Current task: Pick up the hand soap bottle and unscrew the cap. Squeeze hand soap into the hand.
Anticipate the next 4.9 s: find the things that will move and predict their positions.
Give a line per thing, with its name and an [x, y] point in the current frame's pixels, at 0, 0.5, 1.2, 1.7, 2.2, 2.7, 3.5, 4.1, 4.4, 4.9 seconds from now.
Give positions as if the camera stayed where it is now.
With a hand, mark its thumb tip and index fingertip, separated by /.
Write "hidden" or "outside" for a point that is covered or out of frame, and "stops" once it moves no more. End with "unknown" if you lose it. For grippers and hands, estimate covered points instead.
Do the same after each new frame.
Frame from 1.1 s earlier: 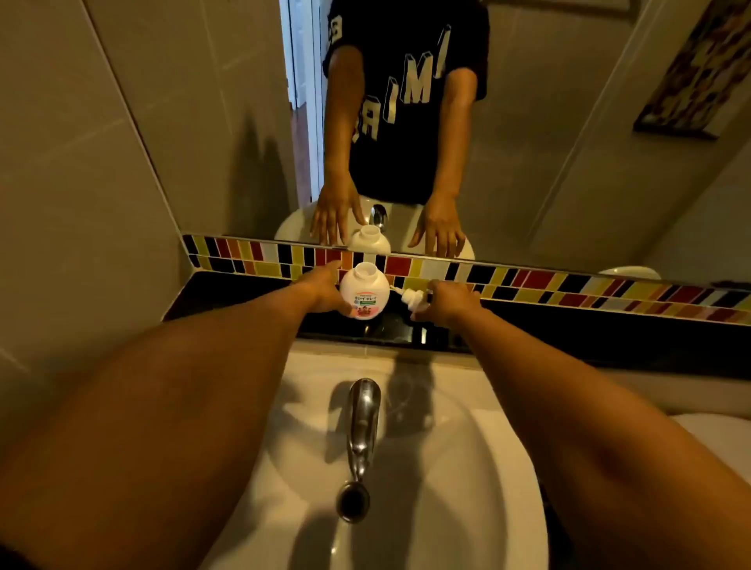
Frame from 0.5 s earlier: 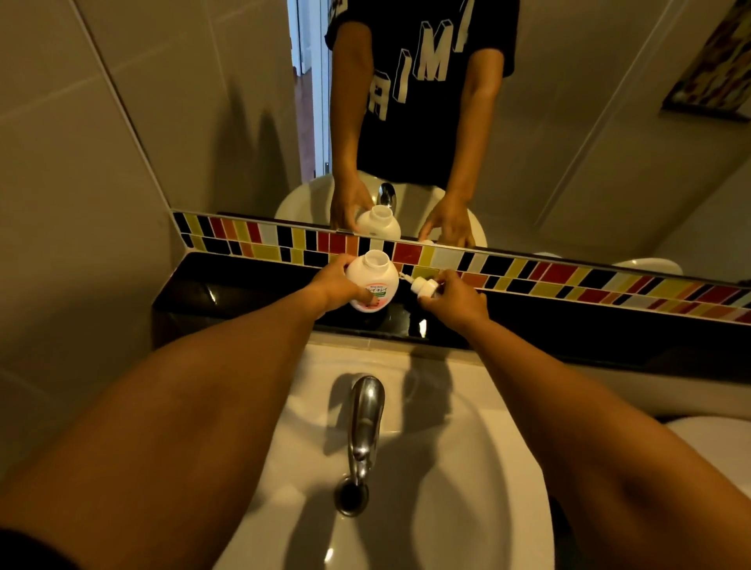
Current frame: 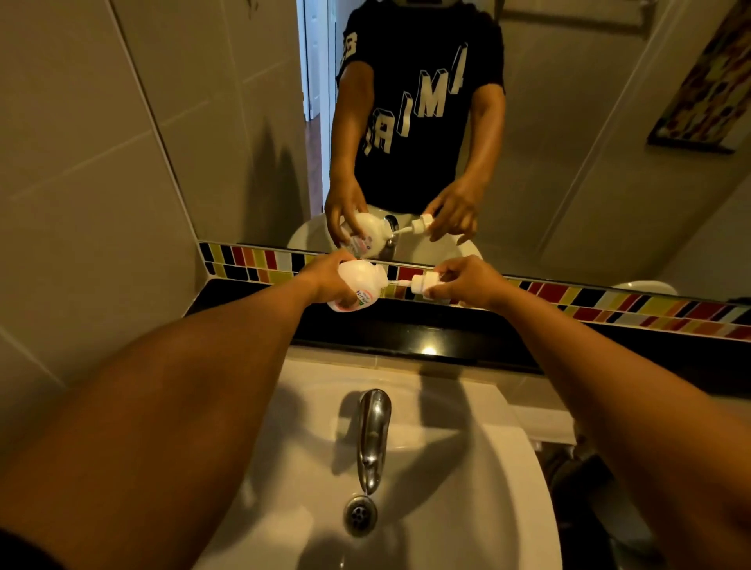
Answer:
white hand soap bottle: [359, 286] [367, 296] [389, 295] [388, 292] [378, 281] [379, 283] [379, 291] [392, 293] [394, 295] [402, 290]
white pump cap: [427, 283] [411, 282] [425, 253] [426, 248] [416, 237] [419, 240] [417, 247] [430, 241] [434, 239] [447, 242]
left hand: [355, 304]/[355, 264] [361, 315]/[365, 274] [390, 301]/[388, 281] [390, 300]/[388, 278] [380, 289]/[379, 266] [383, 290]/[380, 267] [381, 296]/[381, 277] [394, 290]/[389, 281] [391, 293]/[390, 285] [407, 295]/[399, 271]
right hand: [428, 292]/[431, 278] [405, 283]/[416, 277] [413, 267]/[412, 268] [403, 251]/[404, 266] [403, 265]/[399, 259] [397, 253]/[397, 256] [397, 263]/[394, 263] [404, 247]/[408, 265] [402, 248]/[408, 256] [412, 246]/[422, 256]

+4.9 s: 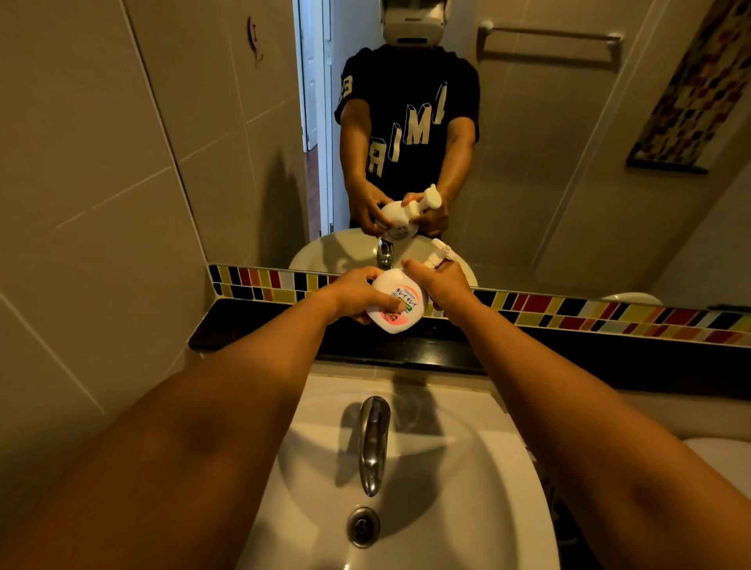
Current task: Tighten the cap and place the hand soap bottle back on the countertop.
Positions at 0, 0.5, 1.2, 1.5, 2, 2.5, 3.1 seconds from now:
white hand soap bottle: [397, 301] [380, 302] [378, 317] [380, 319] [385, 316] stops
white pump cap: [435, 257] [406, 262] [391, 273] [391, 276] [387, 282] stops
left hand: [401, 306]/[394, 285] [382, 310]/[374, 286] [379, 331]/[370, 310] [379, 333]/[372, 310] [385, 333]/[376, 307] stops
right hand: [404, 261]/[413, 271] [421, 240]/[403, 268] [401, 260]/[390, 271] [400, 261]/[388, 274] [395, 338]/[391, 309] [393, 327]/[399, 303] [394, 328]/[399, 310]

